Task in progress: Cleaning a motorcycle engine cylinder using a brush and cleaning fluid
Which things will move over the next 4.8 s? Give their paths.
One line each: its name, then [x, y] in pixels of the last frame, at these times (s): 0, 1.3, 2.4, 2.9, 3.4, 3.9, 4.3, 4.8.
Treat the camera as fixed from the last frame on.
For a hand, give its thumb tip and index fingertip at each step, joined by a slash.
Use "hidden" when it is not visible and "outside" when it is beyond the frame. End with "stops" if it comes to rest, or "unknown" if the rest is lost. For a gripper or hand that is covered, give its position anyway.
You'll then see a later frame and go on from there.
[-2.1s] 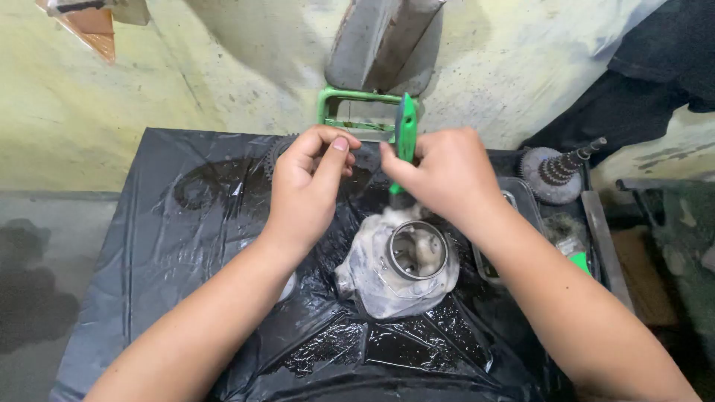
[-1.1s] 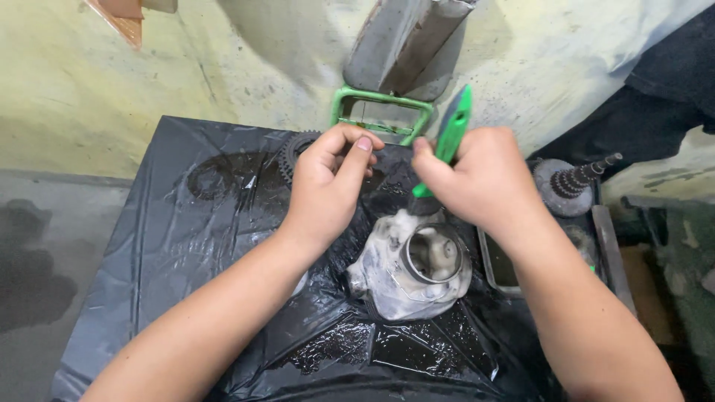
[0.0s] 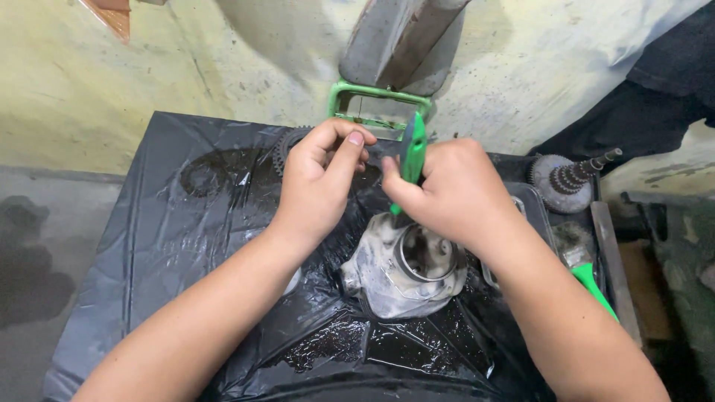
green and grey handled paintbrush with foamy bristles: [408, 175] [383, 271] [386, 313] [544, 284] [550, 283] [538, 245] [534, 249] [533, 261]
left hand: [357, 135]/[374, 137] [346, 128]/[361, 137] [350, 130]/[366, 138] [365, 131]/[376, 142] [376, 141]/[388, 145] [387, 156]/[398, 160] stops
right hand: [388, 160]/[419, 197] [348, 257]/[384, 269] [346, 293]/[376, 300] [534, 252]/[510, 266] [540, 257]/[511, 276] [539, 220]/[507, 238] [536, 227]/[507, 239] [531, 237]/[502, 263]

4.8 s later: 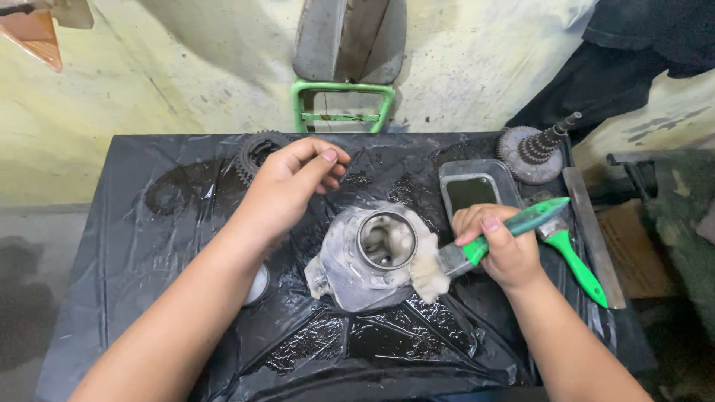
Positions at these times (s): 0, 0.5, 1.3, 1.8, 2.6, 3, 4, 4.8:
green and grey handled paintbrush with foamy bristles: [489, 240] [490, 230] [493, 238] [489, 241] [495, 229] [499, 236] [476, 306] [489, 277]
right hand: [483, 216]/[462, 245] [486, 209]/[464, 230] [495, 214]/[469, 234] [483, 218]/[462, 235] [497, 204]/[472, 228] [492, 211]/[468, 232] [464, 283]/[444, 291] [480, 259]/[459, 267]

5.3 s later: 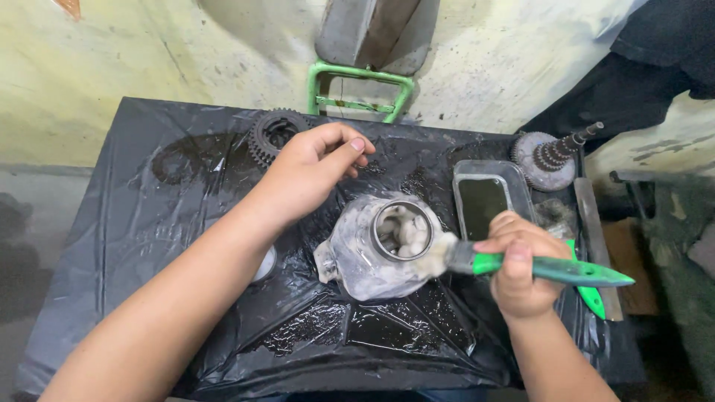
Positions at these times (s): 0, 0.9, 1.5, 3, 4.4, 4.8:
green and grey handled paintbrush with foamy bristles: [514, 265] [471, 297] [512, 259] [445, 155] [365, 219] [361, 241]
left hand: [359, 142]/[371, 148] [362, 144]/[370, 153] [363, 145]/[371, 153] [326, 120]/[342, 115] [324, 117]/[336, 122] [328, 117]/[340, 123]
right hand: [516, 245]/[483, 254] [470, 284]/[437, 287] [514, 236]/[483, 244] [430, 126]/[418, 158] [330, 201]/[370, 226] [325, 228]/[346, 246]

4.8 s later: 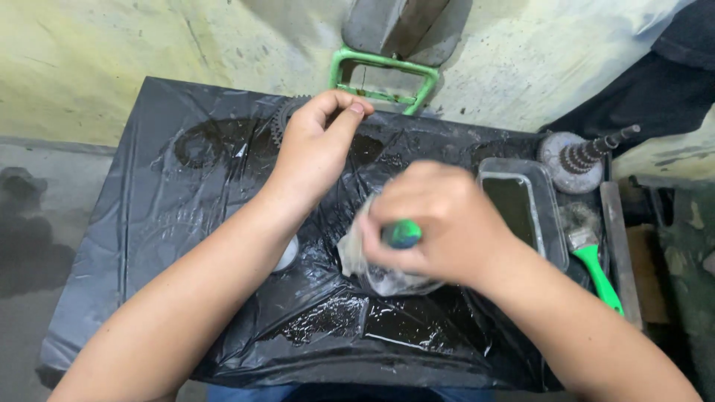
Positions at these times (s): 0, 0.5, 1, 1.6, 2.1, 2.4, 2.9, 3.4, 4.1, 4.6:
green and grey handled paintbrush with foamy bristles: [394, 234] [395, 238] [409, 299] [523, 231] [481, 143] [430, 136] [451, 134] [432, 153] [461, 146] [469, 146]
left hand: [359, 106]/[370, 113] [374, 117]/[383, 128] [373, 124]/[383, 114] [376, 124]/[387, 121] [374, 123]/[385, 118] [370, 119]/[382, 114] [372, 119]/[385, 116] [369, 116]/[380, 115] [369, 117]/[381, 119] [370, 117]/[382, 120]
right hand: [359, 220]/[379, 239] [366, 234]/[390, 249] [367, 292]/[412, 300] [502, 207]/[497, 228] [461, 123]/[464, 163] [419, 116]/[439, 154] [433, 116]/[461, 149] [412, 145]/[443, 175] [445, 140]/[482, 158] [444, 129]/[445, 157]

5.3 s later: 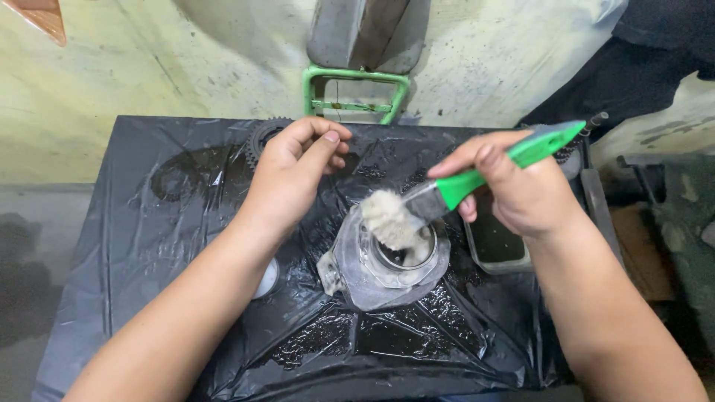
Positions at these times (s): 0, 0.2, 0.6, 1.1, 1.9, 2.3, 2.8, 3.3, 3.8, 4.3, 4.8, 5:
green and grey handled paintbrush with foamy bristles: [471, 179] [495, 196] [527, 172] [422, 160] [357, 221] [360, 264] [348, 268] [368, 285] [350, 280] [363, 298] [365, 286] [353, 282]
right hand: [481, 154]/[438, 172] [489, 190]/[466, 189] [512, 147]/[492, 164] [405, 131]/[398, 159] [325, 202]/[363, 225] [323, 250]/[371, 266] [313, 247]/[343, 272] [334, 267]/[378, 294] [317, 260]/[353, 277] [327, 278]/[366, 297] [329, 271]/[368, 292] [316, 266]/[348, 276]

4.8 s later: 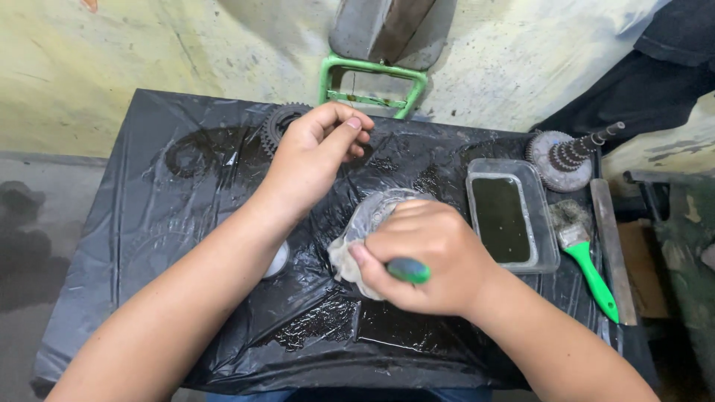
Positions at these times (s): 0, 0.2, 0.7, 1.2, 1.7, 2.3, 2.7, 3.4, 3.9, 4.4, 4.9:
green and grey handled paintbrush with foamy bristles: [385, 268] [372, 264] [396, 280] [396, 274] [387, 253] [380, 283] [457, 325] [445, 334] [517, 316] [525, 218] [479, 162]
right hand: [352, 250]/[387, 274] [337, 245]/[367, 258] [365, 261]/[408, 286] [364, 248]/[398, 279] [352, 226]/[384, 258] [346, 263]/[388, 287] [435, 297]/[450, 315] [433, 376]/[439, 342] [508, 294]/[487, 299] [519, 181]/[499, 212] [466, 132]/[453, 157]

